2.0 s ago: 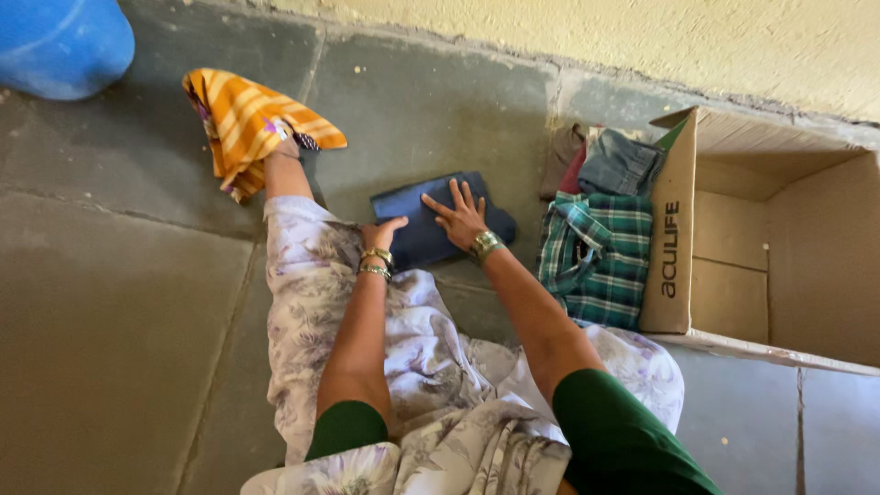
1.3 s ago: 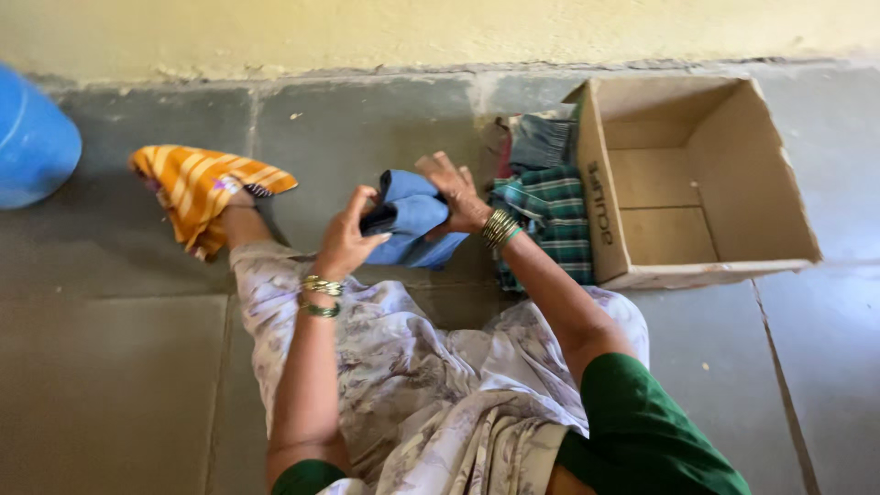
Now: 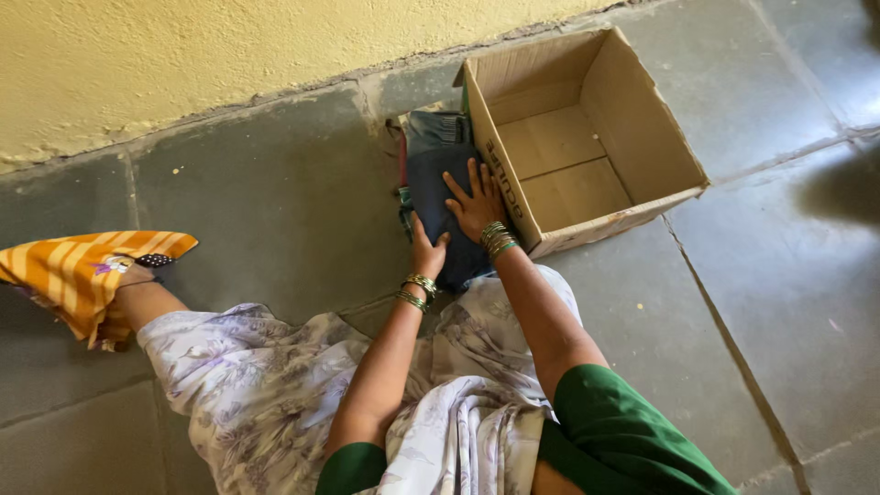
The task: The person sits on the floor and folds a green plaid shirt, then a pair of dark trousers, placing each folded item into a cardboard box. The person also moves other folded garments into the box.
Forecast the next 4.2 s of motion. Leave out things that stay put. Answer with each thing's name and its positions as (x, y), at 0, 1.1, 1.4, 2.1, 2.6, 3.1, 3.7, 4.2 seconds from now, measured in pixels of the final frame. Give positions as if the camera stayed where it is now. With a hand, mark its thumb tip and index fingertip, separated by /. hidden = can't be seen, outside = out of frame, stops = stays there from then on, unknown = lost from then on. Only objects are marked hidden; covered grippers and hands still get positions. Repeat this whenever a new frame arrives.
dark blue trousers: (448, 206) (466, 209) stops
left hand: (447, 234)/(412, 212) (416, 247)/(410, 219) (371, 247)/(369, 220) (365, 362)/(372, 335) (373, 389)/(379, 363) outside/(450, 492) (375, 371)/(376, 352) (432, 292)/(415, 266)
right hand: (446, 202)/(445, 172) (434, 257)/(436, 235) outside outside outside (556, 457)/(545, 445) (512, 297)/(504, 282) (431, 245)/(437, 201)

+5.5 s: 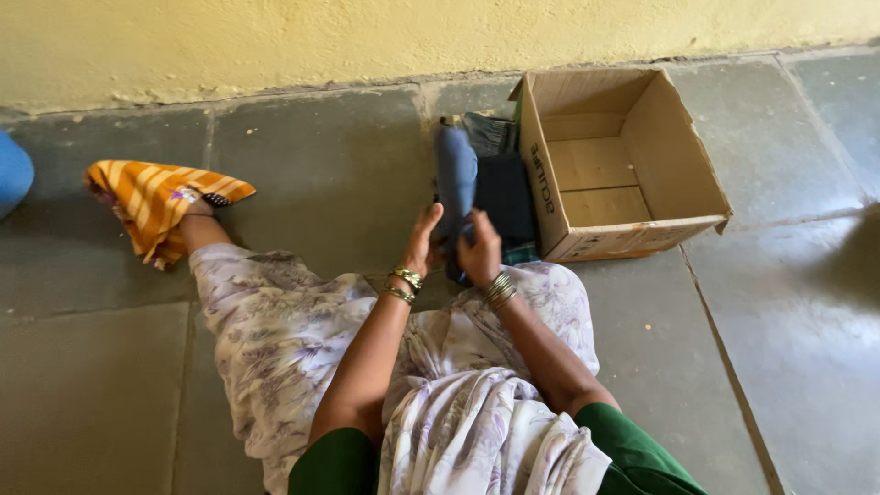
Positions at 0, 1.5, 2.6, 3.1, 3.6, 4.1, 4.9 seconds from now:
dark blue trousers: (474, 190) (382, 264) (365, 284) (402, 285) (412, 311) (478, 234) (610, 162)
left hand: (436, 211)/(433, 206) (337, 287)/(343, 277) (363, 274)/(364, 252) (362, 279)/(328, 258) (362, 270)/(354, 246) (363, 244)/(373, 231) (360, 276)/(364, 271)
right hand: (465, 234)/(468, 215) (464, 225)/(421, 222) (392, 300)/(376, 256) (427, 287)/(426, 247) (439, 306)/(431, 262) (493, 261)/(498, 231) (636, 162)/(628, 145)

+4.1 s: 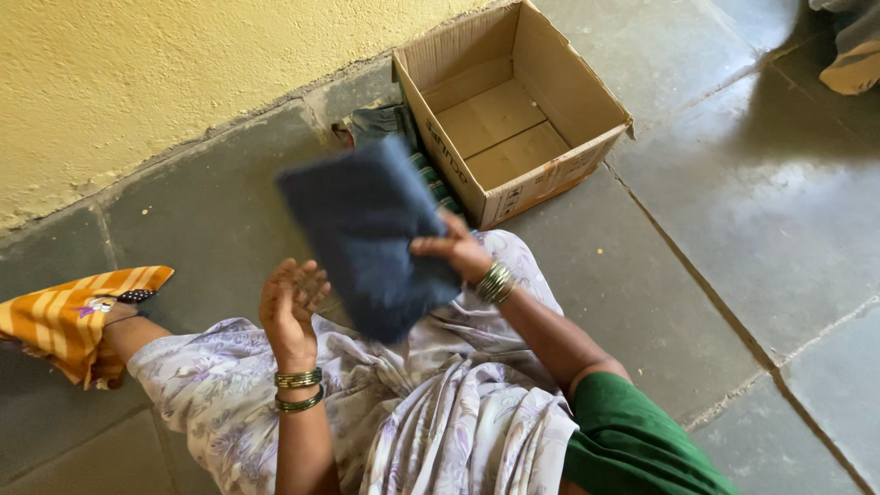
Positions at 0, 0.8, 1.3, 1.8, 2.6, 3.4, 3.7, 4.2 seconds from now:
dark blue trousers: (369, 237) (497, 107) (498, 159) (515, 142) (489, 150) stops
green plaid shirt: (435, 183) (435, 183) (435, 183) (435, 183) (396, 211) (367, 222) (335, 215) (455, 62)
left hand: (281, 282)/(288, 265) (306, 307)/(309, 301) (306, 308)/(310, 304) (318, 310)/(323, 305) (329, 311)/(332, 306) stops
right hand: (414, 249)/(410, 218) (529, 97)/(516, 84) (509, 141)/(491, 136) (481, 172)/(448, 153) (413, 189)/(422, 155) (378, 218)/(373, 176) (356, 213)/(349, 179) (469, 69)/(489, 37)

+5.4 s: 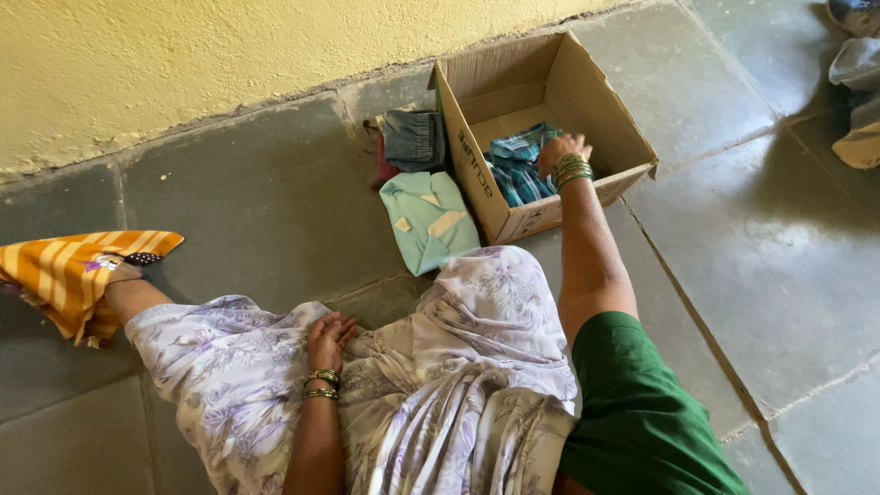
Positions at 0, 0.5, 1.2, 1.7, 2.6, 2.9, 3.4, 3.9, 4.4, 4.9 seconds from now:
mint green shirt: (430, 220) (430, 220) (394, 241) (392, 252) (394, 209) (466, 117) (574, 119) (583, 115) (566, 122) (529, 160)
left hand: (336, 318)/(339, 312) (338, 318)/(338, 310) (343, 317)/(342, 309) (348, 314)/(346, 307) (346, 315)/(347, 306) (344, 316)/(345, 307) (381, 312)/(381, 287) (385, 317)/(382, 285) stops
right hand: (544, 176)/(546, 160) (507, 147)/(501, 144) (445, 219)/(462, 201) (441, 224)/(465, 199) (414, 195)/(409, 179) (494, 107)/(503, 88) (601, 109)/(614, 94) (612, 112)/(626, 107) (592, 115)/(606, 108) (541, 170)/(569, 143)

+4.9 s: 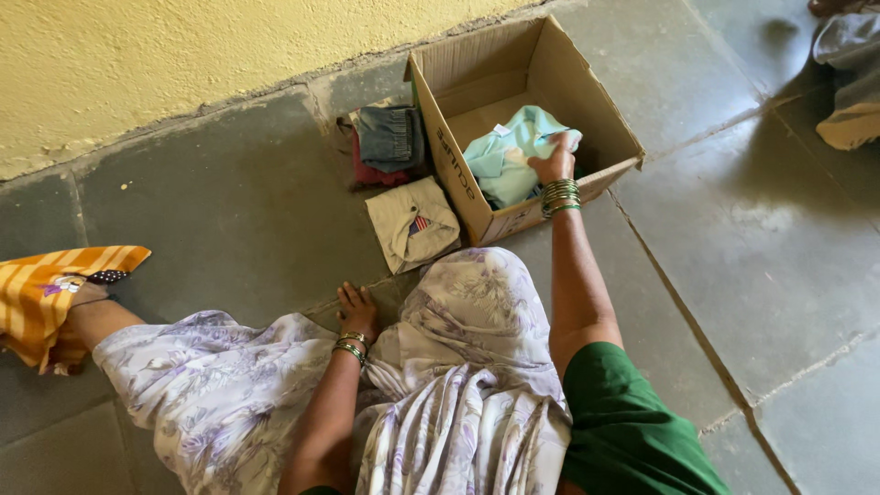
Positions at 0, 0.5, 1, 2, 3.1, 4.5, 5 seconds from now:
folded denim shorts: (389, 138) (389, 138) (389, 138) (369, 104) (475, 93) hidden (462, 120)
left hand: (373, 319)/(362, 287) (373, 308)/(363, 280) (354, 315)/(344, 308) (349, 312)/(336, 299) (421, 303)/(408, 277) (457, 312)/(449, 274) (457, 311)/(451, 275)
right hand: (525, 163)/(554, 135) (510, 156)/(517, 152) (405, 178)/(402, 166) (399, 92)/(403, 89) (496, 84)/(497, 83) (454, 78)/(451, 77) (371, 163)/(381, 137)

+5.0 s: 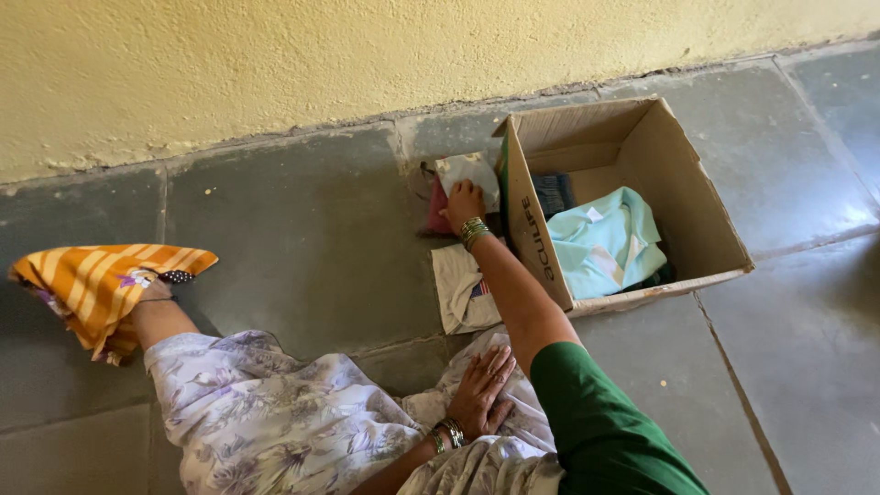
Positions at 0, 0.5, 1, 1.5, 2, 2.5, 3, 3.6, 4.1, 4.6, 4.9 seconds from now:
small grey patterned garment: (467, 176) (473, 166) (530, 140) (576, 143) (552, 195) (557, 197) (557, 197) (557, 197) (557, 197) (557, 197) hidden
maroon garment: (439, 209) (439, 209) (439, 209) (439, 209) (439, 209) (439, 209) (460, 190) (459, 174) (573, 151) (606, 152) (544, 192)
right hand: (443, 211)/(458, 188) (476, 175)/(476, 170) (550, 139)/(548, 142) (584, 164)/(583, 149) (572, 182)/(553, 175) (475, 176)/(466, 171) (430, 228)/(439, 210) (455, 187)/(449, 173) (611, 121)/(607, 108) (616, 129)/(623, 129) (540, 158)/(540, 166)

